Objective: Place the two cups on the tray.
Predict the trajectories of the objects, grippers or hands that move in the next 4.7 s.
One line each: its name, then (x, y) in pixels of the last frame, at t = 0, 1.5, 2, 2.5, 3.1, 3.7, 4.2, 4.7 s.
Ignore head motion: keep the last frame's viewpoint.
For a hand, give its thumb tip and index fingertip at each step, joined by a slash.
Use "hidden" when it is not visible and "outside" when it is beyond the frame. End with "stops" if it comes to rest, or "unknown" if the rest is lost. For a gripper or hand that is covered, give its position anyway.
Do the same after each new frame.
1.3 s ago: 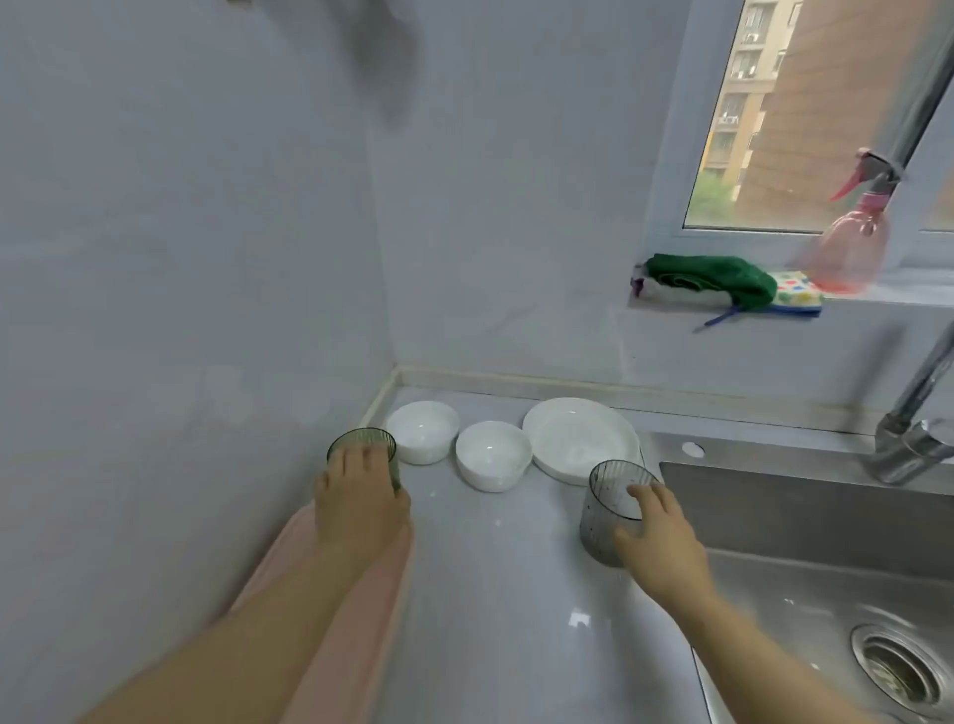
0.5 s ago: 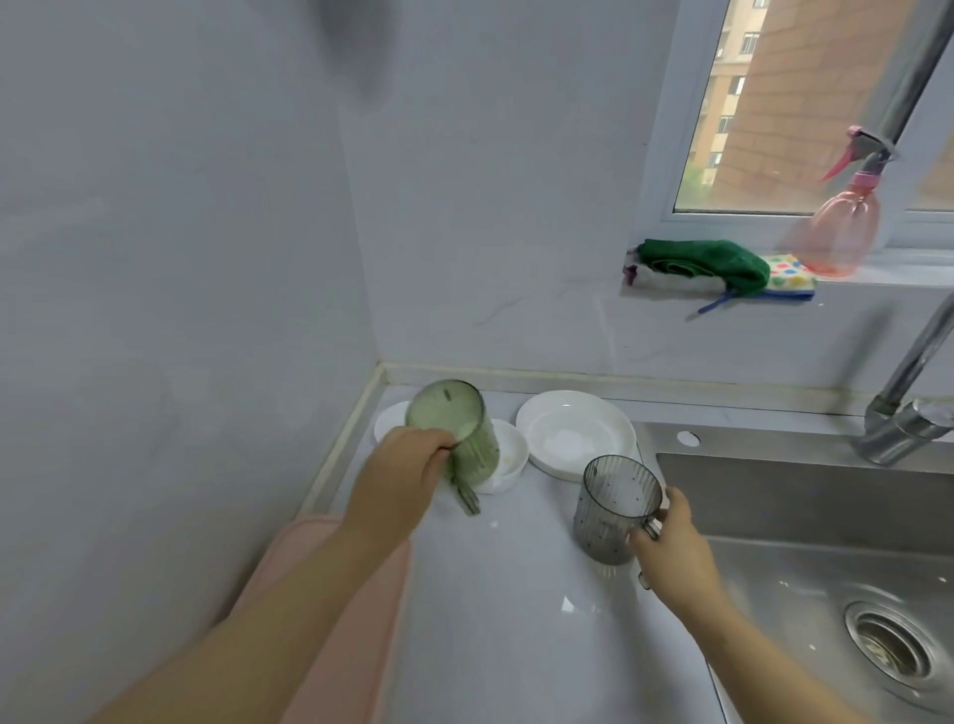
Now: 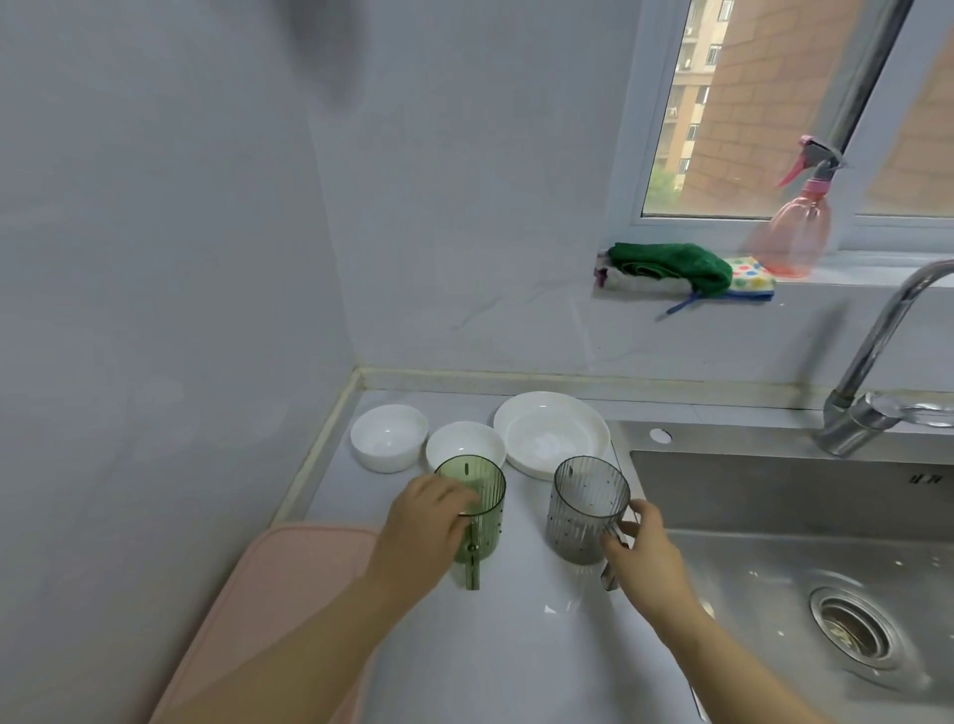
green ribbed cup: (473, 506) (839, 600) hidden hidden hidden hidden hidden hidden
gray ribbed cup: (586, 509) outside hidden hidden hidden hidden hidden hidden
left hand: (459, 515)/(472, 506) (802, 609)/(825, 655) unknown
right hand: (605, 534)/(623, 501) outside unknown

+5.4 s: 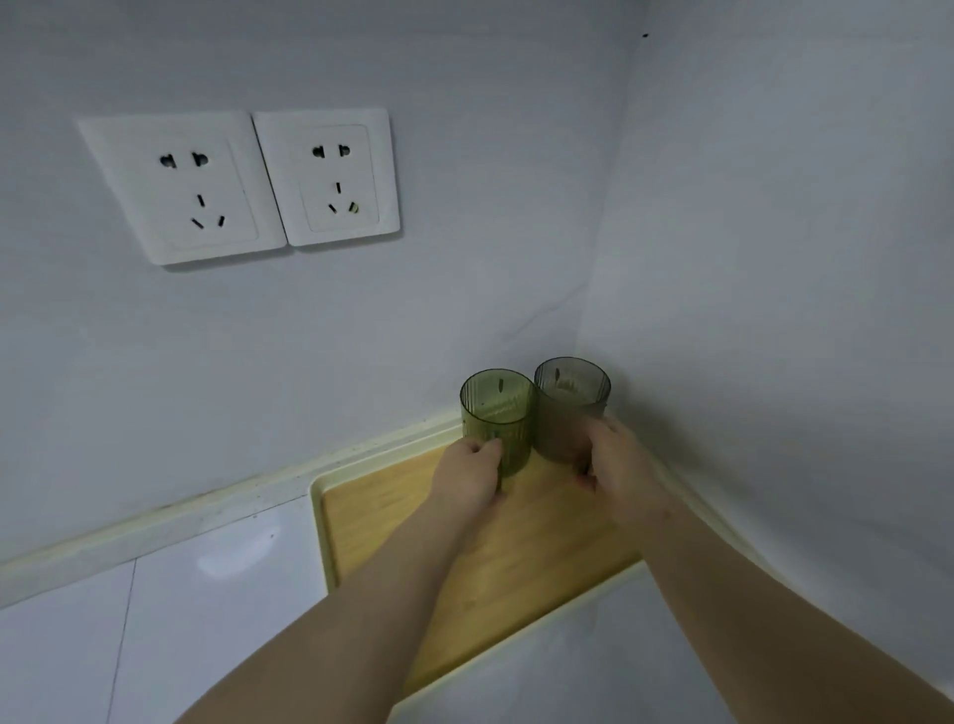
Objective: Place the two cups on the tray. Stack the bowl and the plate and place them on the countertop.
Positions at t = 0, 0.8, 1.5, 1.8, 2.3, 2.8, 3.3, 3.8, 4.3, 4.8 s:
left hand: (498, 438)/(505, 451) (534, 420)/(530, 446) (442, 440)/(443, 457) (216, 559)/(221, 577) unknown
right hand: (583, 421)/(572, 434) (585, 393)/(574, 405) (562, 442)/(569, 441) (376, 542)/(386, 536) outside unknown

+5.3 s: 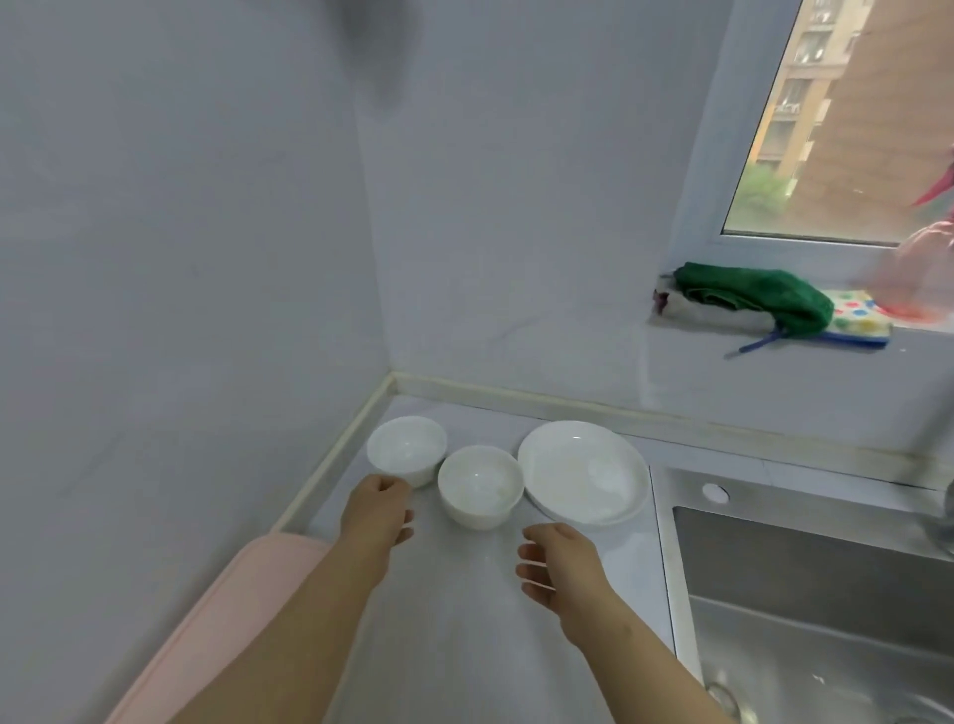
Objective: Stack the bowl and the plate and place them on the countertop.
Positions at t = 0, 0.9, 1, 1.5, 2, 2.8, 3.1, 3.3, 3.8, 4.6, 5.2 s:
white bowl with label: (407, 449) (399, 402) (419, 386) (474, 442) (481, 469) (527, 431) (581, 437) (586, 447) (582, 445) (558, 517) (551, 545)
white bowl: (480, 485) (480, 485) (480, 485) (480, 485) (480, 485) (526, 465) (580, 477) (586, 486) (580, 479) (555, 565) (550, 600)
white plate: (583, 472) (583, 472) (583, 472) (583, 472) (583, 472) (583, 472) (583, 472) (583, 472) (583, 472) (556, 580) (552, 617)
left hand: (400, 484)/(405, 484) (373, 429)/(369, 423) (388, 412)/(387, 401) (439, 455)/(436, 446) (443, 474)/(440, 463) (496, 449)/(491, 436) (550, 455)/(540, 444) (556, 457)/(543, 450) (510, 454)/(497, 457) (497, 575)/(503, 596) (483, 607)/(496, 619)
right hand: (525, 536)/(521, 539) (518, 508)/(519, 507) (519, 503)/(523, 501) (537, 497)/(536, 500) (530, 502)/(527, 505) (581, 474)/(571, 480) (634, 436)/(615, 432) (631, 445)/(612, 441) (640, 497)/(653, 479) (610, 594)/(612, 599) (607, 635)/(606, 643)

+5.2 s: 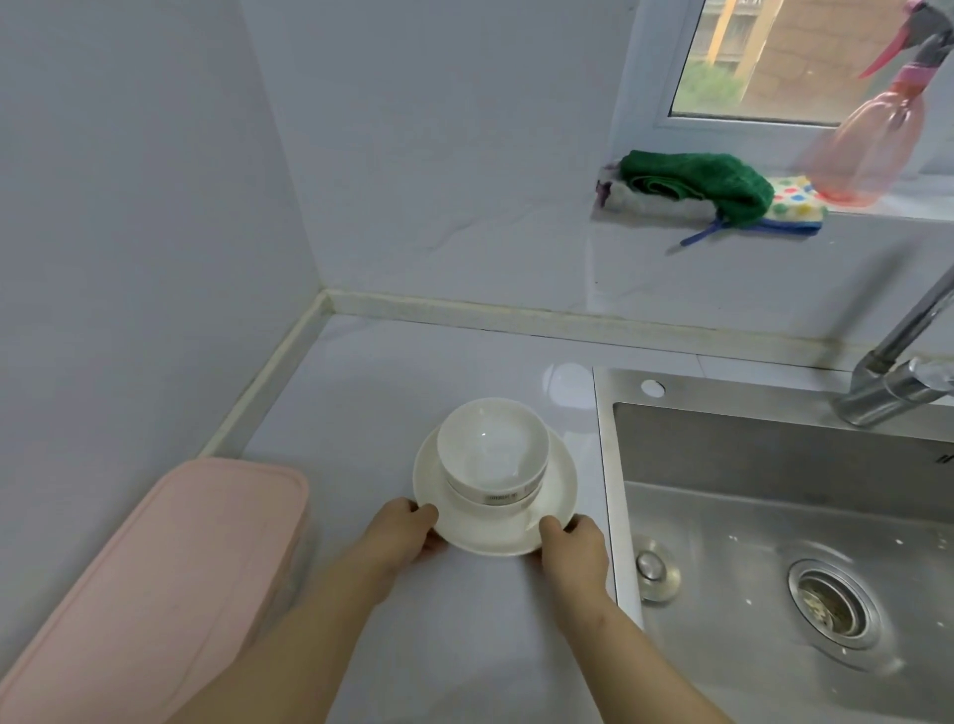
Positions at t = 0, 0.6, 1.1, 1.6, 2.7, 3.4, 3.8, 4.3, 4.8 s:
white bowl with label: (493, 449) (530, 460) (897, 680) hidden hidden hidden hidden hidden hidden
white bowl: (493, 499) (517, 511) outside hidden hidden hidden hidden hidden hidden
white plate: (495, 514) (499, 543) outside hidden hidden hidden hidden hidden hidden
left hand: (428, 512)/(442, 522) (461, 508)/(473, 512) (727, 673)/(745, 700) unknown
right hand: (546, 524)/(546, 531) (570, 572)/(554, 562) outside unknown

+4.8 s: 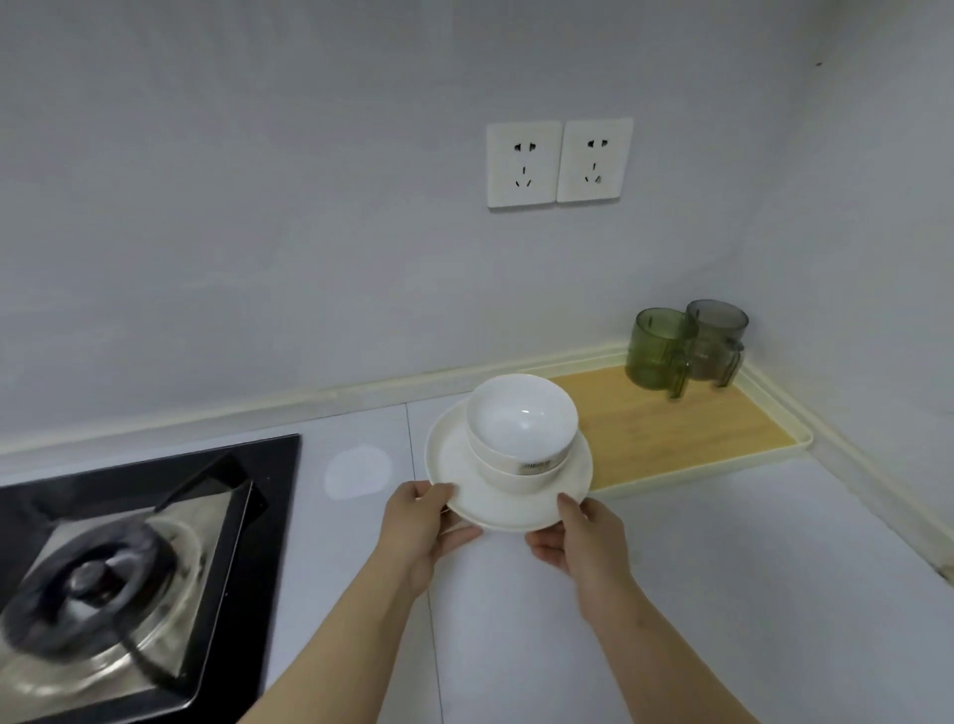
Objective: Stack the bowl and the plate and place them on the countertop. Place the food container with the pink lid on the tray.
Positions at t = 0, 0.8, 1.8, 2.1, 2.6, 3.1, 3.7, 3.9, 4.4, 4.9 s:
white bowl with label: (522, 421) (458, 403) (466, 390) (467, 395) (467, 395) hidden hidden hidden hidden hidden
white bowl: (517, 473) (460, 443) (467, 430) (469, 434) (469, 434) hidden hidden hidden hidden hidden
white plate: (508, 493) (462, 471) (468, 454) (451, 438) stops
left hand: (455, 487)/(451, 489) (407, 474)/(405, 482) (421, 449)/(418, 458) (403, 511)/(411, 516) (306, 693)/(313, 697) unknown
right hand: (558, 498)/(545, 505) (502, 464)/(491, 473) (516, 445)/(504, 457) (493, 496)/(483, 507) (368, 644)/(350, 679) outside unknown

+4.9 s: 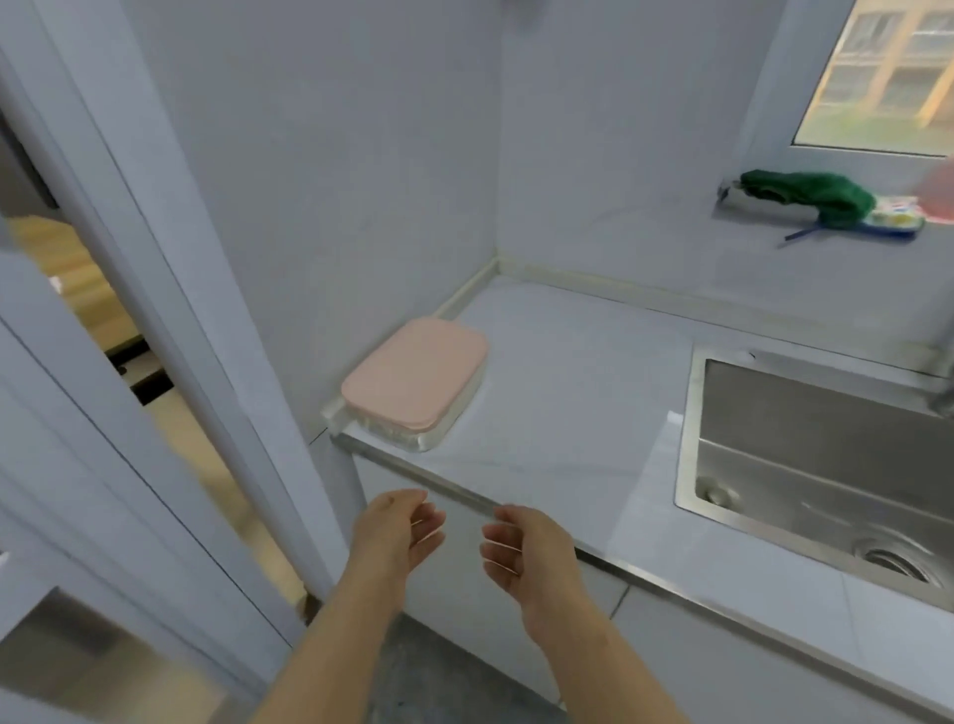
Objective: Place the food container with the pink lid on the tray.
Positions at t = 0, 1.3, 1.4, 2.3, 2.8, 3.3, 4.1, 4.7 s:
food container with pink lid: (417, 379) (453, 372) (458, 370) (503, 418) (798, 715) hidden hidden hidden
left hand: (419, 498)/(427, 499) (434, 394)/(390, 363) (439, 390)/(402, 376) (447, 407)/(454, 414) (699, 662)/(711, 625) unknown
right hand: (501, 512)/(489, 517) (455, 407)/(451, 409) (466, 400)/(468, 406) (505, 431)/(499, 447) outside unknown

